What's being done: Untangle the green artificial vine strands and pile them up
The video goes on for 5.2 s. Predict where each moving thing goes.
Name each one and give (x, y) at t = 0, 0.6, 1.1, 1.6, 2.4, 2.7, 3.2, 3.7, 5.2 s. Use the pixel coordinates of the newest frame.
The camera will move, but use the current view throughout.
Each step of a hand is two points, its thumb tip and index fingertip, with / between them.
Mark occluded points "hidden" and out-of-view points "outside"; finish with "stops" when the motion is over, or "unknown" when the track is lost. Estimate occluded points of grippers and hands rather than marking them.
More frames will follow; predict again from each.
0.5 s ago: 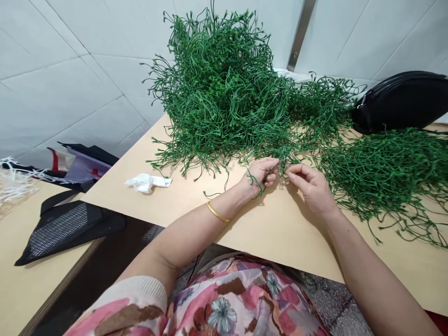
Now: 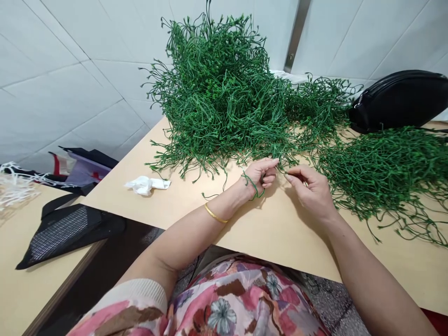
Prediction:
single green vine strand: hidden hidden hidden hidden (279, 183) (283, 185) (306, 187) (312, 182) hidden
left hand: (283, 162)/(267, 167) (287, 167)/(273, 172) (282, 166)/(269, 170) (279, 165)/(272, 166) (285, 172)/(275, 172) (285, 169)/(276, 172) (275, 162)/(267, 165) (282, 168)/(272, 171) (280, 166)/(275, 166)
right hand: (289, 177)/(286, 179) (288, 179)/(282, 176) (278, 187)/(284, 195) (349, 158)/(350, 152) (281, 169)/(283, 170) (282, 172)/(285, 180) (303, 178)/(309, 191) (302, 173)/(296, 169) (275, 174)/(275, 179)

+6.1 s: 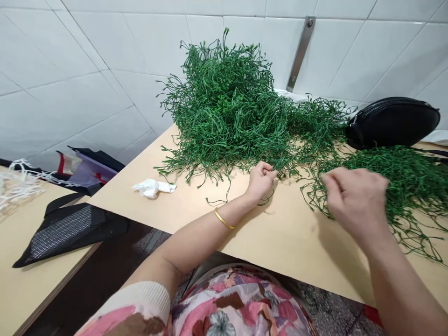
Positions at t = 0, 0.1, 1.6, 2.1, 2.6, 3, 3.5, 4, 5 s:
small tangled bunch of green vine strands: (269, 183) (268, 180) (271, 191) (272, 187) (276, 185) (275, 186) (275, 191) (277, 192) (273, 198)
left hand: (277, 171)/(271, 171) (276, 171)/(273, 168) (286, 181)/(279, 181) (284, 178)/(277, 179) (288, 182)/(281, 181) (288, 180)/(279, 183) (291, 189)/(283, 190) (283, 195)/(281, 192) (287, 192)/(280, 188)
right hand: (324, 180)/(325, 189) (358, 172)/(357, 179) (288, 188)/(281, 184) (293, 184)/(289, 189) (299, 179)/(295, 185) (297, 181)/(289, 191) (288, 191)/(284, 191) (290, 195)/(289, 196) (291, 190)/(286, 191)

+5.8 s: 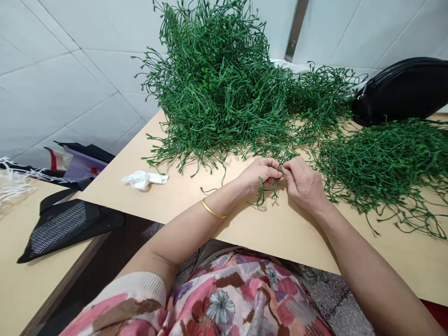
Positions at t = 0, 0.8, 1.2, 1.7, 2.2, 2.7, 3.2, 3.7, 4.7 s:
small tangled bunch of green vine strands: (270, 185) (271, 180) (276, 187) (270, 177) (270, 180) (265, 175) (266, 173) (269, 172) (267, 184)
single green vine strand: hidden hidden (293, 185) (309, 174) hidden hidden hidden hidden hidden
left hand: (284, 177)/(278, 172) (280, 183)/(273, 183) (286, 189)/(285, 187) (286, 171)/(277, 168) (287, 173)/(279, 168) (281, 155)/(283, 167) (276, 156)/(275, 163) (280, 159)/(278, 159) (285, 160)/(278, 172)
right hand: (285, 170)/(283, 174) (282, 178)/(288, 190) (296, 182)/(302, 199) (306, 151)/(304, 165) (282, 168)/(286, 174) (355, 151)/(368, 146) (315, 158)/(308, 158) (286, 169)/(281, 166) (288, 171)/(283, 175)

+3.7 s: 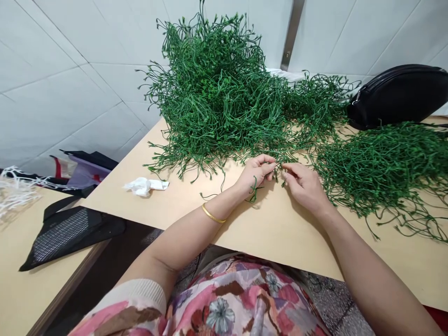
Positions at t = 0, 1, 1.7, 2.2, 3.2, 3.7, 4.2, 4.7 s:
small tangled bunch of green vine strands: (267, 177) (266, 189) (263, 192) (257, 189) (259, 191) stops
left hand: (278, 164)/(276, 164) (282, 165)/(276, 176) (278, 174)/(275, 172) (282, 171)/(275, 173) (280, 173)/(281, 175) (285, 172)/(283, 171) (283, 166)/(287, 164) (287, 159)/(285, 173)
right hand: (284, 174)/(279, 170) (285, 175)/(281, 180) (288, 176)/(285, 179) (288, 178)/(283, 181) (290, 172)/(286, 181) (289, 171)/(281, 171) (280, 172)/(275, 168) (283, 172)/(281, 180)

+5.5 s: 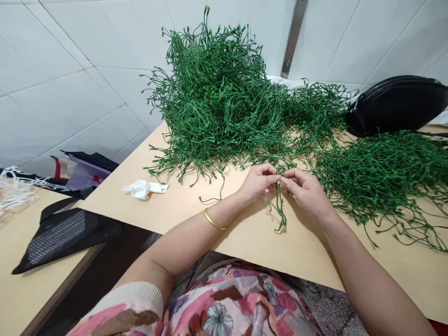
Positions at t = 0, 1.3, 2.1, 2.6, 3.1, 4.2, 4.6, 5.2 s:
small tangled bunch of green vine strands: (277, 200) (253, 193) (248, 191) (252, 195) (254, 194) (253, 194) (256, 193) (252, 194)
left hand: (283, 177)/(276, 177) (274, 167)/(267, 169) (282, 169)/(274, 172) (275, 165)/(270, 170) (271, 162)/(265, 168) (274, 171)/(270, 169) (271, 166)/(269, 168) (272, 165)/(270, 166)
right hand: (282, 178)/(282, 183) (354, 161)/(359, 165) (290, 165)/(283, 164) (307, 163)/(296, 148) (277, 174)/(274, 176) (275, 174)/(273, 176) (266, 187)/(268, 196) (304, 173)/(295, 168)

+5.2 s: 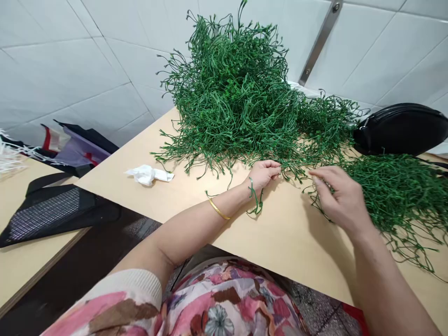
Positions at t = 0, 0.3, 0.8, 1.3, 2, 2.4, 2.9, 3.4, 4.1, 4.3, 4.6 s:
small tangled bunch of green vine strands: (258, 195) (257, 195) (258, 194) (253, 192) (261, 202) (263, 200) (260, 205) (258, 202) (258, 199) stops
left hand: (283, 170)/(281, 170) (282, 172)/(278, 173) (280, 168)/(277, 170) (273, 150)/(274, 155) (288, 175)/(282, 173) (287, 181)/(287, 176) (288, 176)/(282, 178) (282, 168)/(277, 172) stops
right hand: (315, 182)/(307, 176) (289, 180)/(281, 174) (290, 179)/(285, 175) (296, 181)/(288, 177) (291, 179)/(288, 174) (288, 177)/(289, 185) (284, 182)/(289, 193) (295, 192)/(302, 206) (285, 181)/(276, 177) (285, 182)/(278, 176) (278, 183)/(275, 178)

